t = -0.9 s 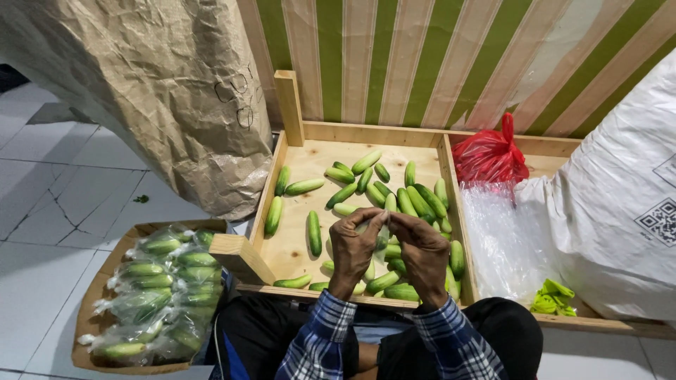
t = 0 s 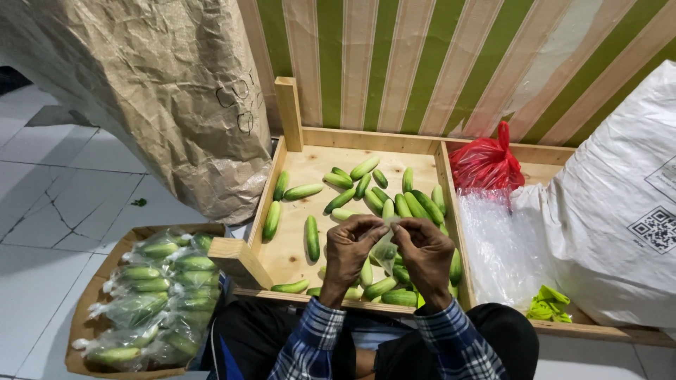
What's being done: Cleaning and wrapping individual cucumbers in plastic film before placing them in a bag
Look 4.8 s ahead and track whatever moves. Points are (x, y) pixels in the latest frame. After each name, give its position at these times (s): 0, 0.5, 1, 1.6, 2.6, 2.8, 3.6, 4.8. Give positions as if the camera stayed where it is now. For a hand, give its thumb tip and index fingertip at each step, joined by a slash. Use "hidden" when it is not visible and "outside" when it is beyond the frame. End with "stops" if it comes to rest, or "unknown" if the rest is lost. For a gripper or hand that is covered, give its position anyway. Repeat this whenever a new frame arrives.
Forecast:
left hand: (388, 229)/(381, 222) (389, 223)/(387, 221) (390, 223)/(392, 214) stops
right hand: (395, 224)/(397, 220) (394, 226)/(397, 226) (396, 233)/(393, 217) (393, 226)/(397, 214) (401, 224)/(400, 219) (404, 227)/(399, 216) (397, 222)/(396, 219) (382, 220)/(386, 214)

